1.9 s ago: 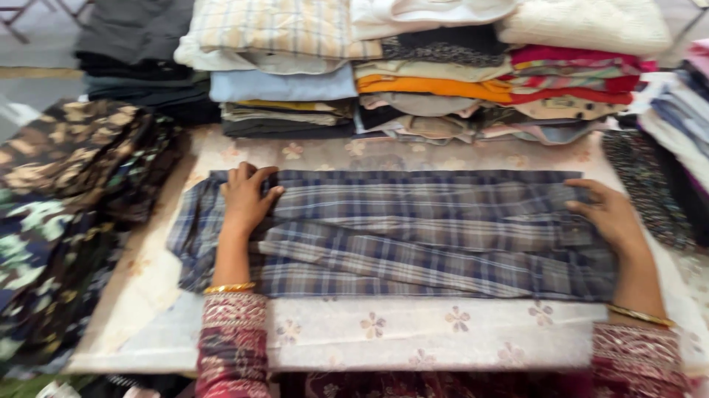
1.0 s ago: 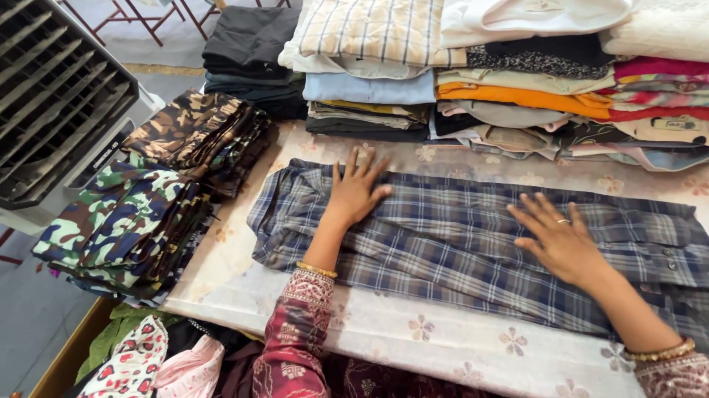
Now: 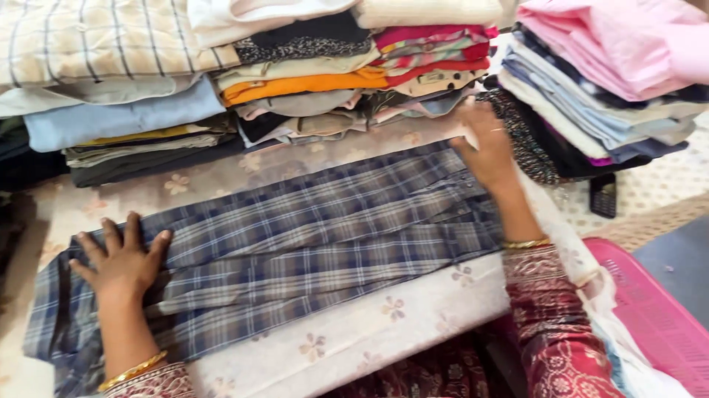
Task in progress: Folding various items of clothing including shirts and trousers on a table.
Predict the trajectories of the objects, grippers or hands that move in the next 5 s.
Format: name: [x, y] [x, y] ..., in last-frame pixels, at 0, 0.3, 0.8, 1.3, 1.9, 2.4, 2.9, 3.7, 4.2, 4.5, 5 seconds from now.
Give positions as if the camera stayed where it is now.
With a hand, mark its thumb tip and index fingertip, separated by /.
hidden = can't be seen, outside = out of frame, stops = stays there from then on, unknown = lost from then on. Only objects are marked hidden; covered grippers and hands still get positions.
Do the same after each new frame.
blue and grey plaid shirt: [282, 254] [293, 244] [299, 238] [281, 244] [278, 241] [255, 261] [261, 263] [262, 261] [262, 260] [260, 259] [268, 256]
left hand: [167, 234]/[133, 214] [169, 232]/[136, 213] [169, 231]/[137, 209] [441, 183]/[447, 158] [406, 178]/[411, 162] [384, 185]/[406, 174] [340, 200]/[342, 178] [356, 216]/[365, 188] [367, 216]/[372, 212] [363, 216]/[369, 217] [398, 259]/[387, 236]
right hand: [447, 147]/[455, 115] [393, 209]/[382, 175] [468, 186]/[484, 139] [461, 184]/[476, 144] [452, 189]/[449, 149] [405, 180]/[396, 158] [374, 227]/[368, 188] [386, 210]/[392, 203] [392, 204]/[397, 198] [382, 205]/[380, 188] [410, 196]/[418, 162]

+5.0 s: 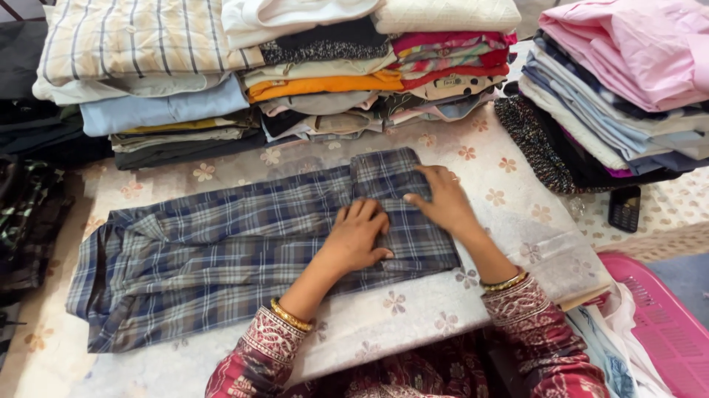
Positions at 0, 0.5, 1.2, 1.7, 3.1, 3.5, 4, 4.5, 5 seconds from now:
blue and grey plaid shirt: [266, 249] [259, 255] [227, 263] [205, 259] [168, 192] [333, 238] [335, 238] stops
left hand: [390, 259]/[381, 236] [364, 238]/[372, 221] [253, 223]/[228, 198] [144, 257]/[119, 234] [124, 153]/[108, 136] [360, 305]/[371, 275] [245, 194]/[234, 183] [262, 195]/[236, 168] [268, 196]/[249, 170]
right hand: [407, 200]/[416, 167] [386, 214]/[384, 171] [285, 273]/[277, 239] [292, 302]/[265, 259] [388, 149]/[402, 118] [456, 137]/[475, 112] [368, 160]/[369, 143] [362, 167]/[365, 145] [355, 171]/[360, 143]

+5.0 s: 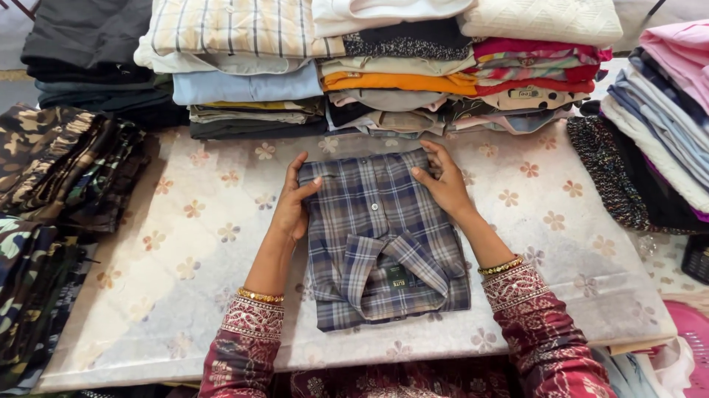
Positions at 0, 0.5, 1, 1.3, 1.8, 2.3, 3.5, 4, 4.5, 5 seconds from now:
blue and grey plaid shirt: [382, 238] [378, 233] [376, 235] [372, 235] [374, 243] [380, 234] [365, 234] [360, 234] [376, 228] [384, 225]
left hand: [323, 182]/[308, 153] [321, 181]/[298, 147] [313, 190]/[290, 157] [317, 229]/[287, 185] [324, 258]/[314, 218] [308, 174]/[290, 144] [306, 201]/[307, 194] [302, 194]/[303, 190] [311, 174]/[314, 173] [322, 177]/[305, 152]
right hand: [411, 171]/[421, 143] [401, 169]/[406, 142] [408, 180]/[423, 138] [410, 216]/[423, 163] [434, 245]/[431, 208] [403, 162]/[410, 143] [405, 171]/[399, 167] [390, 162]/[393, 129] [427, 153]/[419, 143] [397, 178]/[394, 152]

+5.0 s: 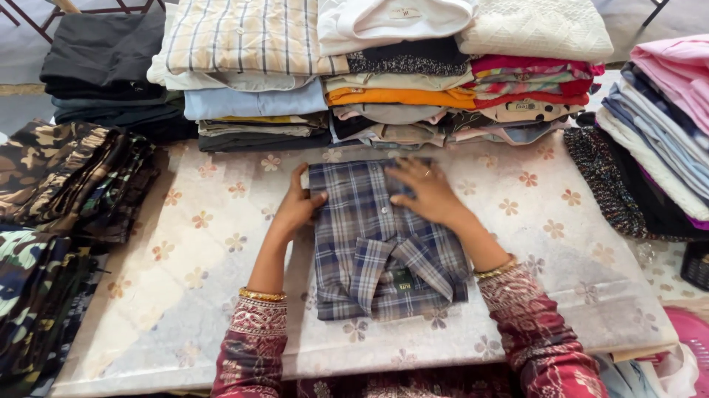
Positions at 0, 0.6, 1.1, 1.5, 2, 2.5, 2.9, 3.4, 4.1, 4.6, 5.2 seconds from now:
left hand: [322, 190]/[304, 165] [341, 260]/[325, 218] [325, 266]/[315, 240] [376, 201]/[366, 169] [368, 227]/[367, 198] [344, 303]/[349, 272] [355, 223]/[355, 197] [374, 197]/[365, 166] [342, 301]/[346, 277] [298, 279]/[285, 249] [329, 248]/[326, 233]
right hand: [397, 190]/[394, 164] [449, 257]/[451, 226] [453, 265]/[457, 243] [375, 210]/[378, 172] [395, 224]/[393, 192] [443, 301]/[428, 270] [407, 241]/[402, 204] [389, 194]/[392, 163] [444, 297]/[433, 272] [462, 277]/[468, 241] [440, 245]/[450, 203]

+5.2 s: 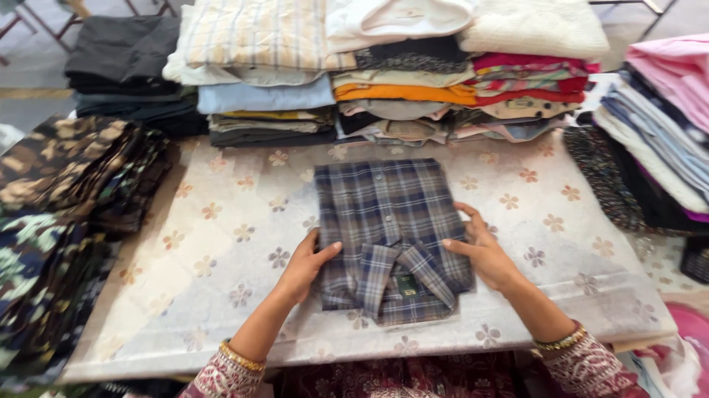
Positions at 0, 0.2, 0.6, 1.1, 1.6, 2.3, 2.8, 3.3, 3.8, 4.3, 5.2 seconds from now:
blue and grey plaid shirt: [391, 238] [388, 239] [397, 253] [677, 199] outside outside outside stops
white long-sleeved shirt: [674, 370] [674, 370] [674, 370] [674, 370] [674, 370] [674, 370] [674, 370] outside outside [660, 317] [524, 234]
left hand: [338, 244]/[334, 231] [335, 241]/[330, 228] [354, 257]/[348, 231] [540, 217]/[529, 141] outside [670, 119]/[635, 98] [420, 265]/[442, 235] [407, 269]/[422, 240] [408, 263]/[424, 237] [445, 304]/[459, 257] [335, 201]/[332, 185]
right hand: [445, 242]/[454, 202] [447, 238]/[454, 204] [456, 261]/[456, 207] outside unknown

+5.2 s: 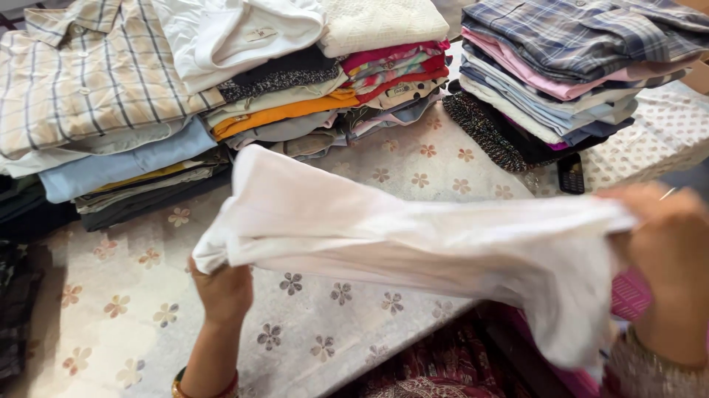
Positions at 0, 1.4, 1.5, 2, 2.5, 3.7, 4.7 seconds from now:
white long-sleeved shirt: [421, 243] [324, 277] [316, 281] [351, 230] [320, 55] [276, 232] [257, 222]
left hand: [244, 253]/[234, 238] [307, 244]/[309, 220] [348, 249]/[351, 204] [413, 157]/[402, 117] [18, 23]/outside [63, 261]/[65, 261] [169, 299]/[165, 258]
right hand: [591, 225]/[595, 206] [417, 239]/[424, 184] [402, 256]/[400, 212] [377, 327]/[362, 315] [358, 294]/[333, 259] [392, 153]/[388, 139] [357, 317]/[318, 286]

